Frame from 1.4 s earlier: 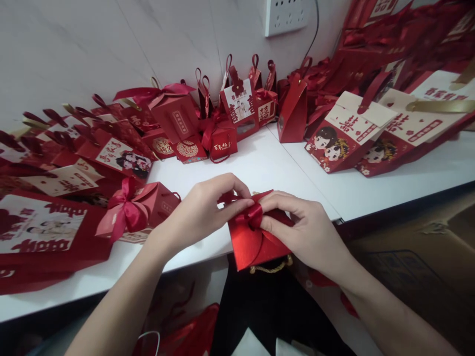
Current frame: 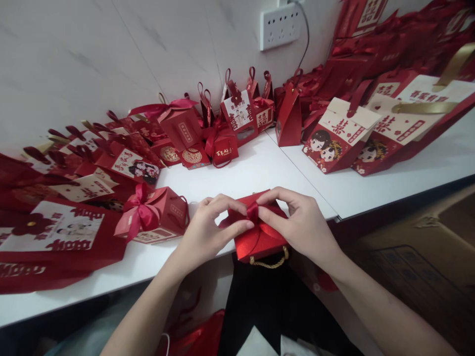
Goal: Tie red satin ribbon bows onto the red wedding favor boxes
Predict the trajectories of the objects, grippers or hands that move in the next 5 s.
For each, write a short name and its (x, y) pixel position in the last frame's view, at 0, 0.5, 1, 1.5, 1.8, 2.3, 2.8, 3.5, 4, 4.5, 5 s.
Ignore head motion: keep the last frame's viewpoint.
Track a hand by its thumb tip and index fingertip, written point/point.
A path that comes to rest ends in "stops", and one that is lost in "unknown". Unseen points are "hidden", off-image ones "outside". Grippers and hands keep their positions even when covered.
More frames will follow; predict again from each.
red favor box with gold rope handles: (258, 229) (258, 230) (258, 230) (256, 229) (258, 230) (256, 227) (252, 230) (253, 225) (257, 227) (257, 227) (252, 243)
red satin ribbon: (252, 213) (250, 213) (252, 216) (250, 222) (254, 223) (254, 218) (247, 222) (251, 220) (250, 224) (254, 223) (246, 223)
left hand: (252, 220)/(247, 218) (244, 210)/(239, 215) (242, 209)/(236, 216) (229, 230)/(233, 236) (230, 232)/(234, 238) (241, 230)/(243, 224) (240, 229)/(243, 233) (233, 229)/(235, 243) (227, 233)/(224, 247) (235, 256)/(230, 234) (220, 244)/(214, 234)
right hand: (259, 209)/(255, 208) (256, 207)/(253, 209) (264, 221)/(264, 219) (272, 220)/(269, 224) (278, 218)/(277, 226) (275, 215)/(273, 220) (258, 216)/(251, 220) (265, 218)/(271, 224) (272, 215)/(284, 225) (275, 200)/(268, 189) (275, 188)/(268, 188)

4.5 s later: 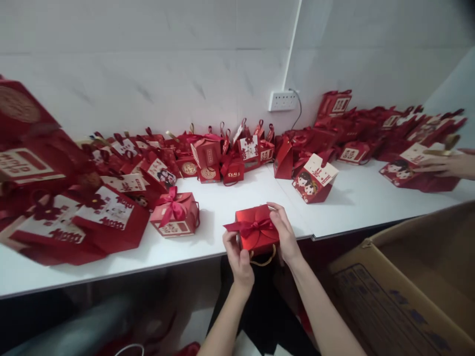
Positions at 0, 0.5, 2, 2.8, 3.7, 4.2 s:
left hand: (241, 245)/(236, 233) (232, 235)/(226, 230) (242, 225)/(234, 242) (238, 224)/(231, 237) (241, 227)/(253, 221) (240, 225)/(253, 221)
right hand: (271, 211)/(266, 205) (272, 203)/(266, 204) (262, 224)/(270, 234) (275, 207)/(279, 214) (246, 199)/(246, 202) (264, 214)/(275, 233)

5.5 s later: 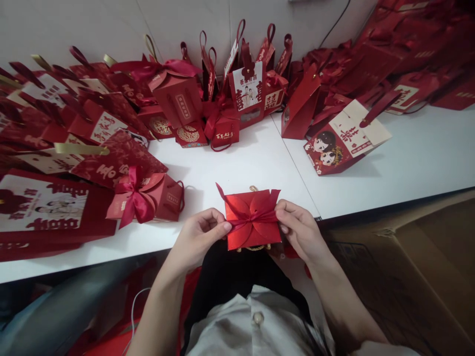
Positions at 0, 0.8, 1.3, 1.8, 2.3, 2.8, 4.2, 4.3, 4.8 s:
left hand: (232, 222)/(219, 231) (239, 215)/(236, 219) (242, 218)/(247, 217) (243, 218)/(250, 216) (243, 219)/(252, 213) (242, 218)/(256, 210) (224, 218)/(217, 231) stops
right hand: (275, 209)/(279, 222) (232, 197)/(236, 200) (228, 191)/(228, 198) (275, 191)/(277, 202) (254, 186)/(262, 187) (246, 185)/(249, 178) (272, 214)/(281, 226) (271, 212)/(280, 224) (272, 211)/(281, 221)

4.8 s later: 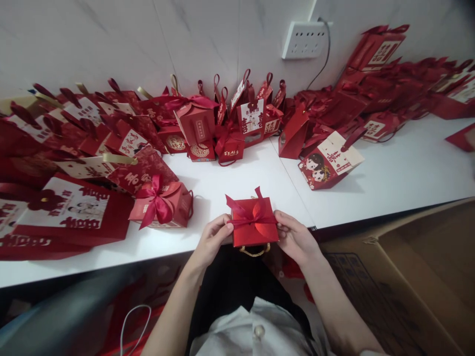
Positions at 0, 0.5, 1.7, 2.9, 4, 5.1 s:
red favor box with gold rope handles: (255, 222) (241, 209) (238, 221) (233, 228) stops
red satin ribbon: (253, 219) (242, 202) (238, 219) (237, 229) (235, 227) (234, 226)
left hand: (233, 222)/(226, 234) (218, 208)/(208, 194) (217, 223)/(209, 234) (232, 227)/(213, 202) (232, 224)/(217, 211) (232, 223)/(218, 212)
right hand: (275, 215)/(283, 226) (284, 214)/(268, 224) (241, 252)/(254, 195) (243, 264)/(240, 270) (233, 265)/(240, 278) (259, 236)/(268, 250)

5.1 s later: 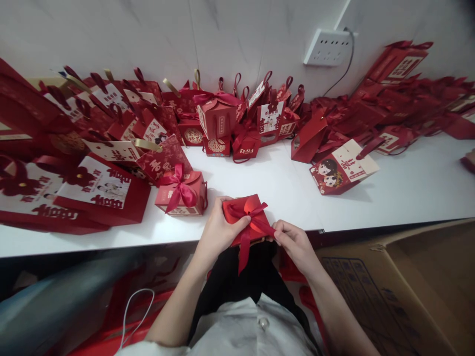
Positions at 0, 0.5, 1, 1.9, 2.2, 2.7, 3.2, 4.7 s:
red favor box with gold rope handles: (246, 221) (249, 222) (249, 221) (250, 222) (251, 223) (248, 225) (247, 227) (252, 229)
left hand: (248, 215)/(234, 204) (235, 208)/(238, 209) (231, 213)/(228, 216) (240, 219)/(234, 225) (249, 217)/(237, 222) (228, 211)/(222, 205) (232, 218)/(225, 227) (230, 222)/(228, 225)
right hand: (274, 230)/(281, 244) (262, 204)/(266, 210) (262, 205)/(261, 203) (260, 214)/(256, 210) (259, 216)/(255, 211) (258, 217)/(255, 213) (260, 208)/(260, 209) (255, 250)/(276, 198)

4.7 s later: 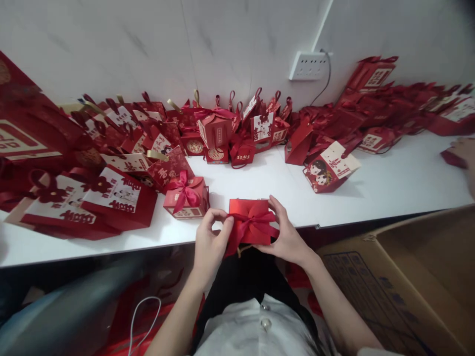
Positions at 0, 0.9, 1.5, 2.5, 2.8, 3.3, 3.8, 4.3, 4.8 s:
red favor box with gold rope handles: (250, 222) (393, 320) outside (338, 247) (331, 245) (352, 291) (359, 277) (337, 289) (355, 271)
red satin ribbon: (248, 221) (400, 333) hidden (405, 238) (396, 234) (374, 251) (354, 268) (334, 284) (398, 260)
left hand: (230, 216)/(229, 220) outside (349, 284)/(339, 283) outside/(366, 350) outside (309, 323)/(291, 298) unknown
right hand: (254, 243)/(270, 195) (351, 330)/outside outside (382, 258)/(333, 245) (371, 256)/(324, 240) (396, 288)/(337, 264) (390, 304)/(315, 281) (326, 331)/(371, 270) (391, 311)/(369, 245)

